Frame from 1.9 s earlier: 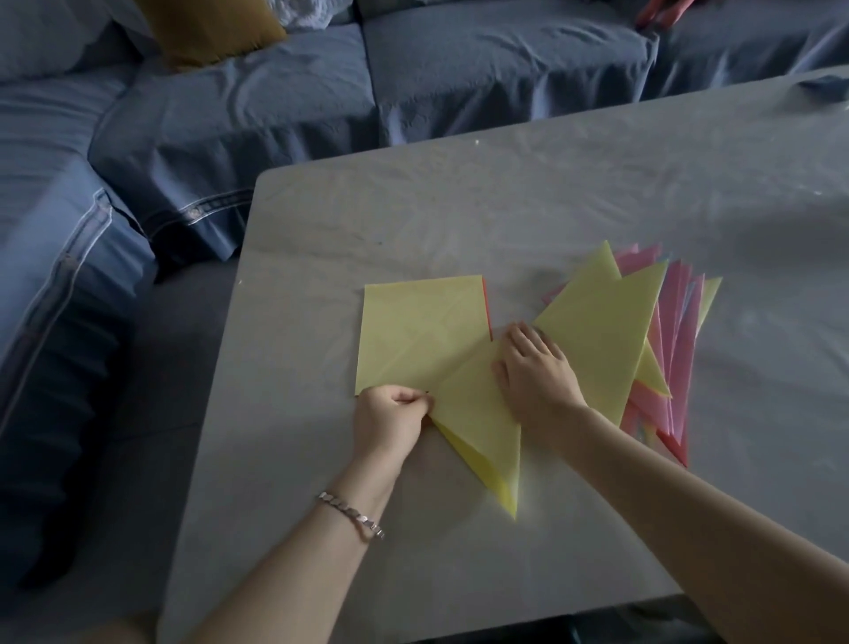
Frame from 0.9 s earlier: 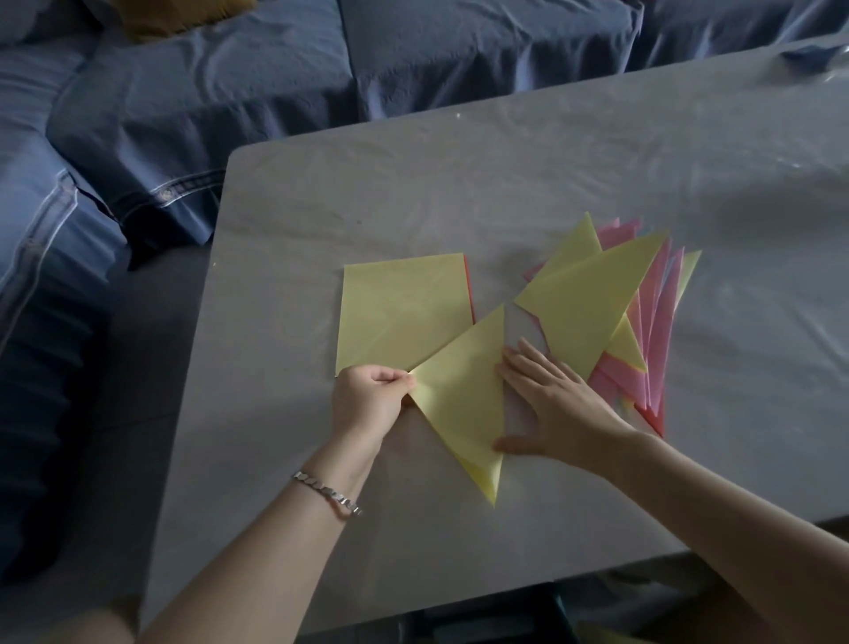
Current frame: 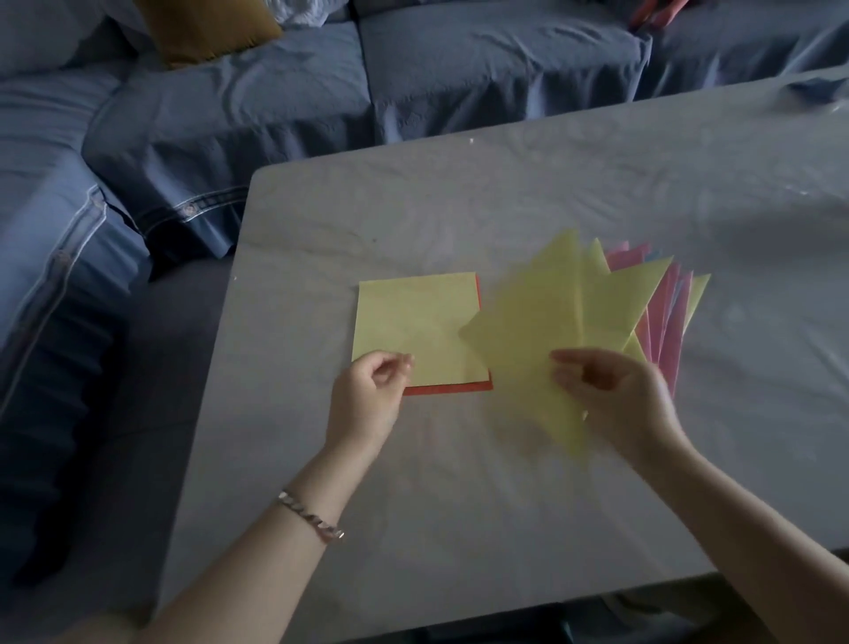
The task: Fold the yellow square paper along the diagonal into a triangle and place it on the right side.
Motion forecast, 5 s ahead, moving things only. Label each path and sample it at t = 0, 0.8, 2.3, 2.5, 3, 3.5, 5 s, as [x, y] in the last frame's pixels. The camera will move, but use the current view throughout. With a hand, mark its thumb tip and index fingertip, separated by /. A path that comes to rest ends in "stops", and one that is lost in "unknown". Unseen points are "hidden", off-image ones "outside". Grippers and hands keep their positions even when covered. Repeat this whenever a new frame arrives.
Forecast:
yellow paper sheet: [537, 339] [586, 324] stops
yellow paper sheet: [418, 329] [420, 323] [470, 393] [477, 414] [485, 425] [493, 430] [508, 442]
left hand: [410, 358]/[412, 366] [377, 376]/[350, 352] [388, 436]/[406, 413] [389, 446]/[413, 427] [465, 379]/[468, 348] [468, 383]/[478, 373] [479, 380]/[490, 362]
right hand: [547, 375]/[545, 357] [454, 401]/[446, 366] [508, 384]/[514, 385] [507, 386]/[517, 384] [499, 389]/[515, 383] [500, 378]/[513, 376] [512, 377]/[513, 370]

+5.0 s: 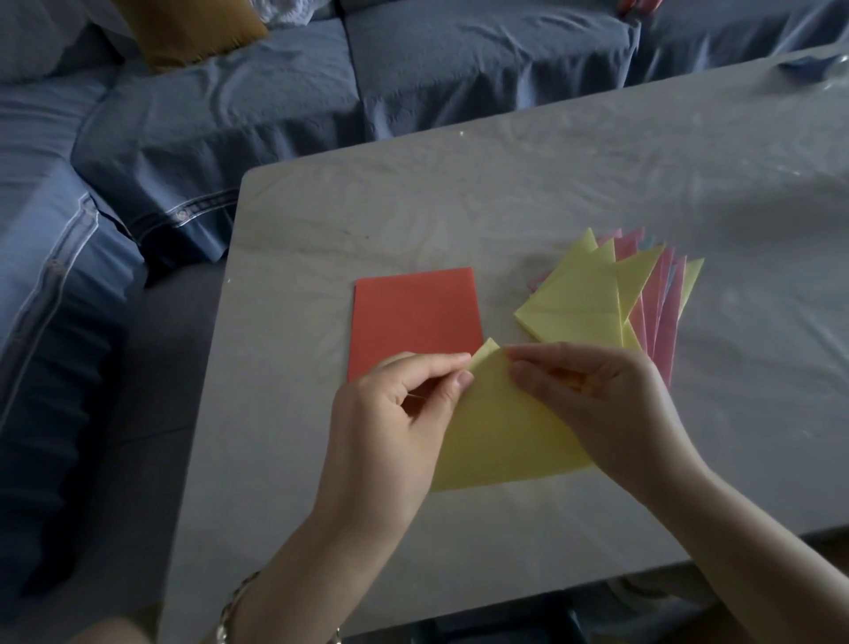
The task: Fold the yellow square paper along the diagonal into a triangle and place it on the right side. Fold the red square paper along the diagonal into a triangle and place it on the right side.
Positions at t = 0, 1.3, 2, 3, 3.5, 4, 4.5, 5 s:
yellow paper sheet: [501, 432] [453, 398] [457, 402] [464, 403] [551, 330] [573, 323] stops
left hand: [471, 371]/[481, 353] [409, 383]/[408, 381] [412, 388]/[412, 383] [408, 379]/[409, 378] [407, 351]/[392, 342] [390, 373]/[345, 346] [370, 354]/[349, 349] [375, 351]/[347, 344]
right hand: [504, 367]/[504, 359] [472, 440]/[474, 440] [481, 328]/[481, 319] [474, 507]/[454, 402] [577, 329]/[576, 297] [464, 398]/[446, 356] [457, 397]/[443, 358] [457, 397]/[442, 360]

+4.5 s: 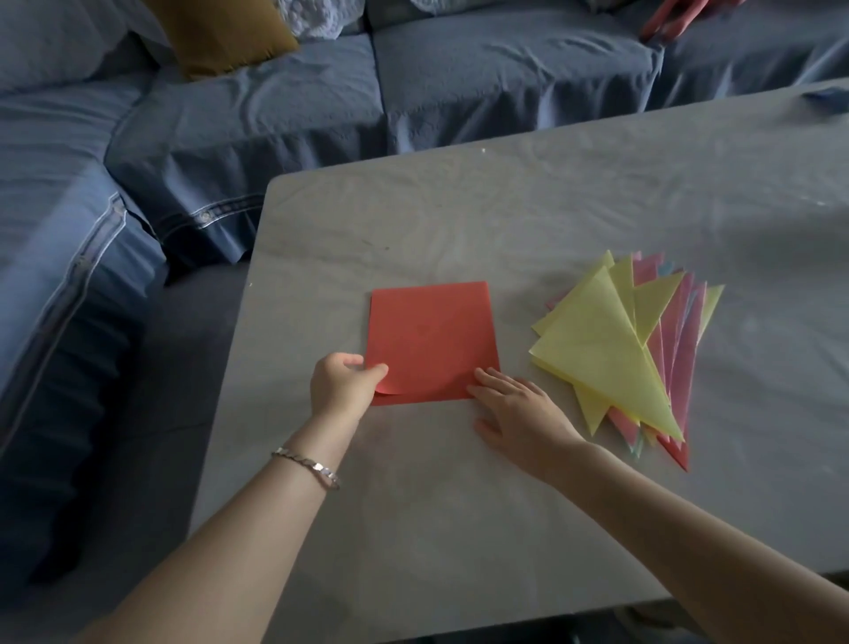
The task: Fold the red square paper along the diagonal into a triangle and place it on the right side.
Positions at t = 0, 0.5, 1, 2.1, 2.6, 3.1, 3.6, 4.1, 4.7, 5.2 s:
red paper sheet: [432, 341] [431, 338] [470, 374] [479, 426] [492, 440] [504, 445] [508, 438] [509, 438] [506, 432] [509, 441]
left hand: [386, 363]/[365, 357] [392, 360]/[364, 352] [432, 378]/[419, 398] [451, 391]/[443, 359] [472, 395]/[485, 358] [485, 397]/[489, 357] [481, 394]/[491, 349] [486, 388]/[491, 340] [486, 382]/[489, 343] [483, 386]/[485, 349]
right hand: [471, 411]/[458, 371] [471, 410]/[457, 373] [454, 421]/[438, 405] [501, 398]/[510, 404] [505, 393]/[520, 393] [509, 390]/[517, 380] [517, 379]/[518, 365] [514, 379]/[511, 362] [513, 378]/[513, 361] [508, 379]/[504, 365]

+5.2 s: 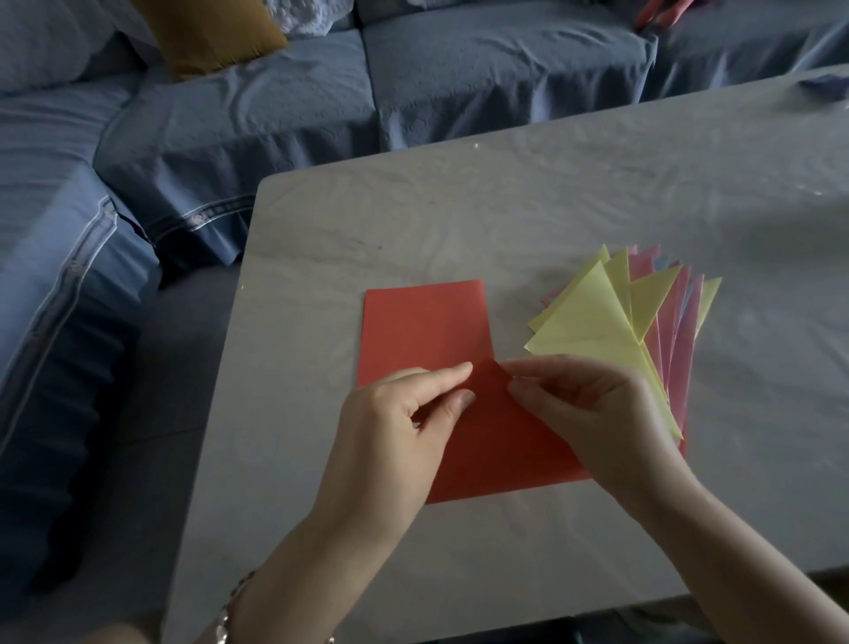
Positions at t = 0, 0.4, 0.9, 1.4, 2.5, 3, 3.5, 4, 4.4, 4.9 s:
red paper sheet: [501, 447] [506, 477] [458, 422] [456, 416] [464, 432] [483, 402] [588, 345] [593, 361] stops
red paper sheet: [423, 328] [423, 328] [423, 328] [423, 328] [423, 328] [423, 328] [423, 328] [423, 328] [422, 343] [398, 354]
left hand: [475, 389]/[477, 351] [480, 416]/[488, 399] [420, 405]/[419, 404] [420, 409]/[418, 405] [415, 411]/[415, 407] [415, 388]/[415, 383] [393, 383]/[355, 358] [397, 388]/[359, 354] [380, 369]/[362, 357] [349, 363]/[335, 392]
right hand: [501, 382]/[496, 368] [479, 406]/[451, 394] [466, 458]/[460, 462] [480, 402]/[491, 393] [479, 501]/[495, 380] [483, 456]/[480, 391] [589, 389]/[586, 350] [465, 403]/[460, 363] [465, 406]/[460, 364] [487, 441]/[466, 419]

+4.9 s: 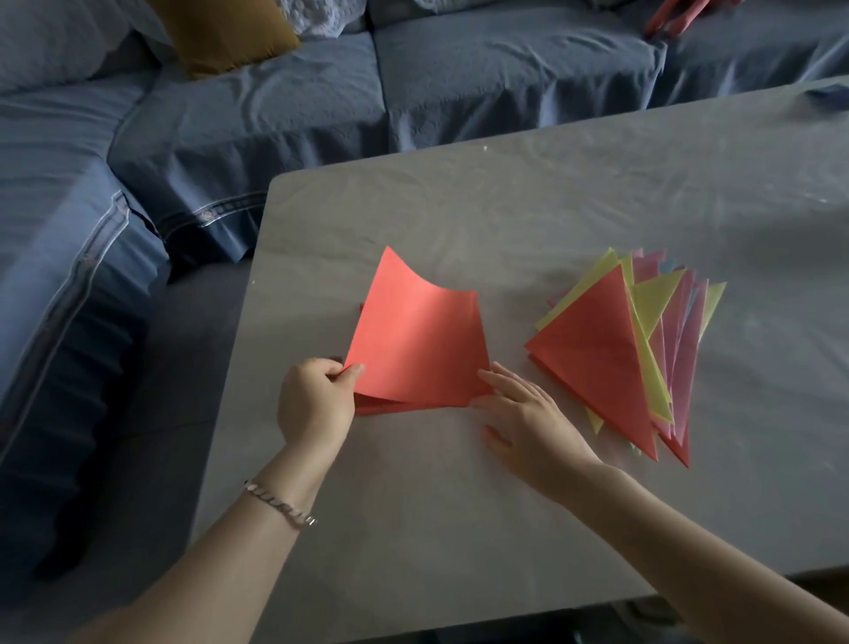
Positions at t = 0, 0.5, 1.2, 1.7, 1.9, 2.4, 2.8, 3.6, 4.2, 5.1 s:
red paper sheet: [418, 340] [429, 372] [423, 407] [429, 436] [437, 440] [464, 446] [482, 446] [512, 426] [524, 427] [515, 446]
red paper sheet: hidden [410, 309] [401, 354] [384, 349] stops
left hand: [358, 358]/[344, 386] [428, 386]/[412, 411] [395, 414]/[380, 422] [407, 383]/[370, 378] [414, 408]/[396, 381] [429, 417]/[444, 428] [472, 388]/[476, 367] [482, 383]/[484, 344] [477, 385]/[489, 354] [476, 403]/[487, 384]
right hand: [492, 437]/[472, 415] [416, 435]/[411, 401] [461, 387]/[466, 411] [498, 462]/[484, 448] [491, 482]/[482, 470] [476, 390]/[481, 386] [482, 381]/[501, 336] [511, 384]/[510, 356] [515, 380]/[514, 357] [505, 398]/[500, 378]

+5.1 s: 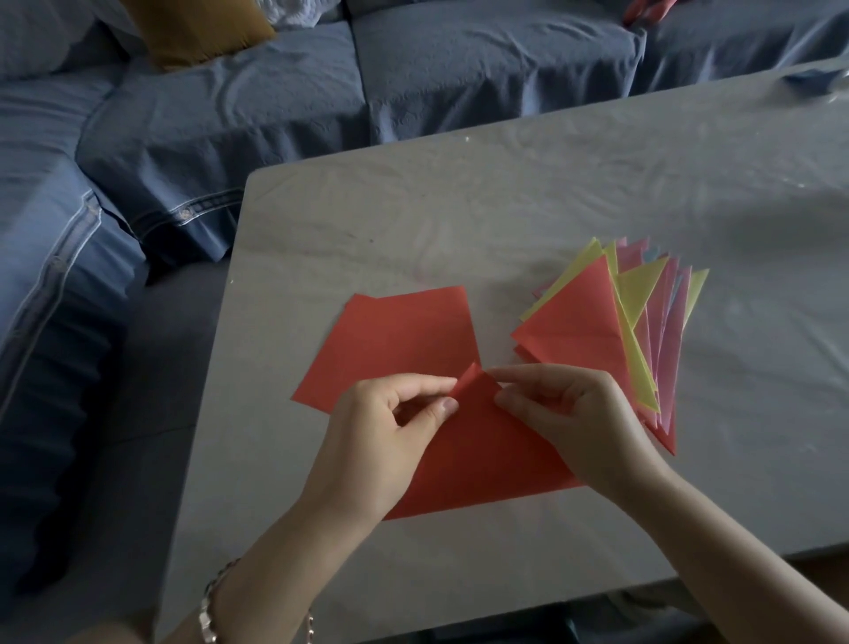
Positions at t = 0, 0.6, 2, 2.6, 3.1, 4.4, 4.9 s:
red paper sheet: [480, 454] [480, 461] [446, 423] [445, 423] [443, 420] [558, 361] [558, 361]
red paper sheet: [371, 348] [371, 348] [371, 348] [371, 348] [371, 348] [382, 365] [428, 358]
left hand: [459, 399]/[470, 380] [460, 402]/[471, 379] [399, 391]/[399, 387] [398, 390]/[397, 384] [395, 386]/[396, 382] [353, 388]/[314, 367] [397, 396]/[405, 382]
right hand: [489, 393]/[483, 373] [490, 396]/[480, 382] [474, 361]/[480, 330] [451, 456]/[483, 356] [449, 555]/[445, 420] [445, 449]/[429, 427] [447, 425]/[427, 378]

